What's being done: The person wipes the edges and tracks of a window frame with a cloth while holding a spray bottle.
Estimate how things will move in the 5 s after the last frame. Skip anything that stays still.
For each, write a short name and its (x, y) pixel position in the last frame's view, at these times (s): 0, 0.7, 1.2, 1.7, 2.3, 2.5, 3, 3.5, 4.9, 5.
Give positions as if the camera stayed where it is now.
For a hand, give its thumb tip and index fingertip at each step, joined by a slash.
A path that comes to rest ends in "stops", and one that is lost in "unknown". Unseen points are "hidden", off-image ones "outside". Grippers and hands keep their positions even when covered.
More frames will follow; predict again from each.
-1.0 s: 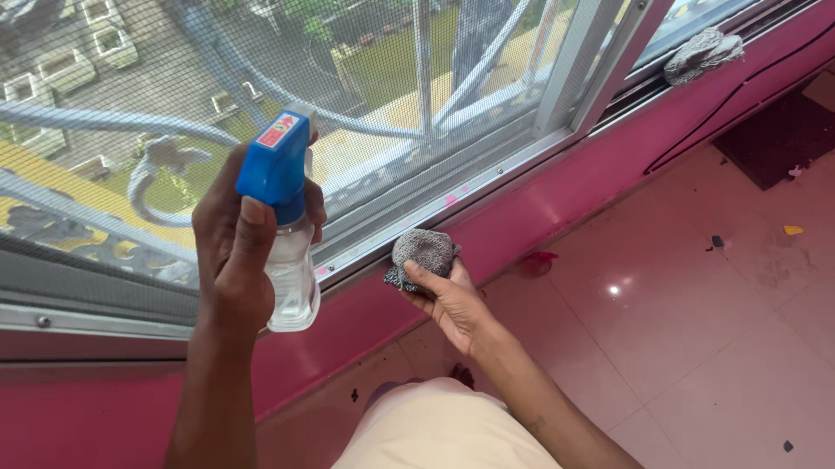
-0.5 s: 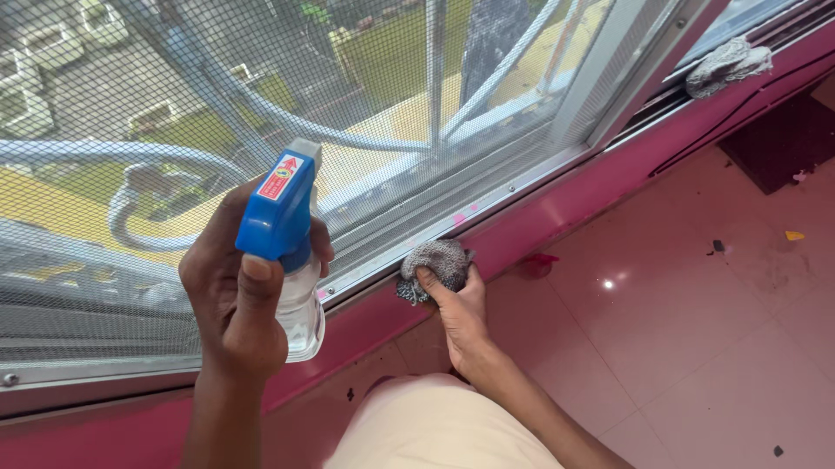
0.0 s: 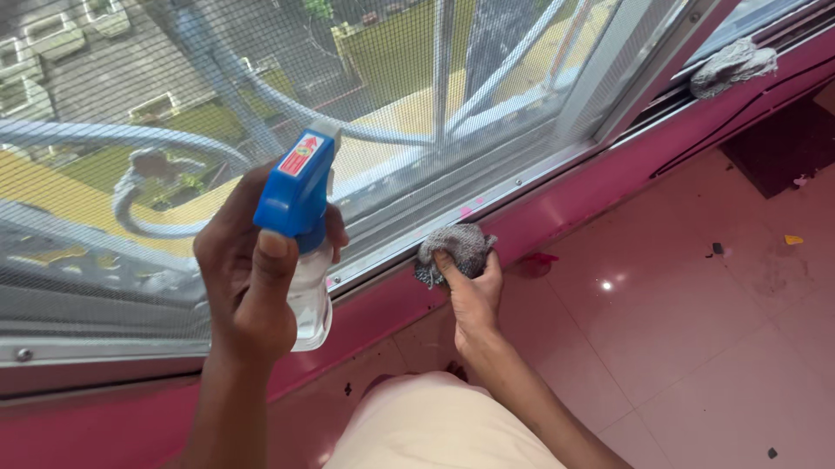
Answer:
clear spray bottle with blue trigger head: (304, 244) (312, 255) (317, 234) (316, 236) (301, 228) (300, 235) (312, 241) (318, 229) (307, 246) (311, 242)
bunched grey knitted cloth: (455, 253) (486, 260) (447, 263) (447, 258) (452, 253) (460, 252) (477, 244) (452, 263) (478, 241) (479, 239)
left hand: (274, 237)/(312, 178) (280, 241)/(318, 163) (276, 214)/(344, 144) (284, 218)/(339, 153) (263, 216)/(324, 164) (262, 224)/(324, 159) (277, 222)/(339, 147) (289, 199)/(345, 140) (265, 243)/(318, 148) (275, 224)/(333, 150)
right hand: (437, 251)/(460, 233) (483, 256)/(486, 248) (441, 265)/(449, 248) (437, 254)/(448, 242) (442, 247)/(455, 237) (447, 244)/(464, 233) (472, 238)/(486, 231) (452, 256)/(464, 242) (468, 228)/(487, 223) (469, 227)/(491, 221)

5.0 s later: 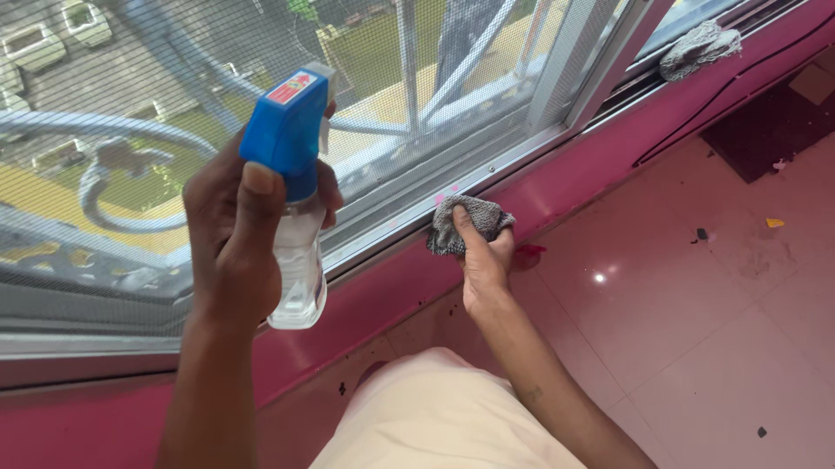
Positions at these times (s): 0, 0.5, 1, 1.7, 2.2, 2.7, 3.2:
clear spray bottle with blue trigger head: (296, 202) (309, 181) (340, 181) (331, 192) (319, 199) (330, 192) (330, 187)
bunched grey knitted cloth: (468, 224) (464, 235) (442, 239) (440, 224) (452, 216) (461, 209) (424, 233)
left hand: (258, 173)/(315, 120) (278, 145)/(333, 103) (326, 159)/(316, 91) (327, 164)/(322, 121) (313, 177)/(311, 134) (325, 160)/(323, 117) (326, 158)/(321, 113)
right hand: (458, 212)/(479, 206) (467, 222)/(465, 219) (444, 230)/(437, 227) (431, 217)/(448, 214) (445, 209)/(458, 205) (464, 204)/(458, 213) (429, 227)/(409, 240)

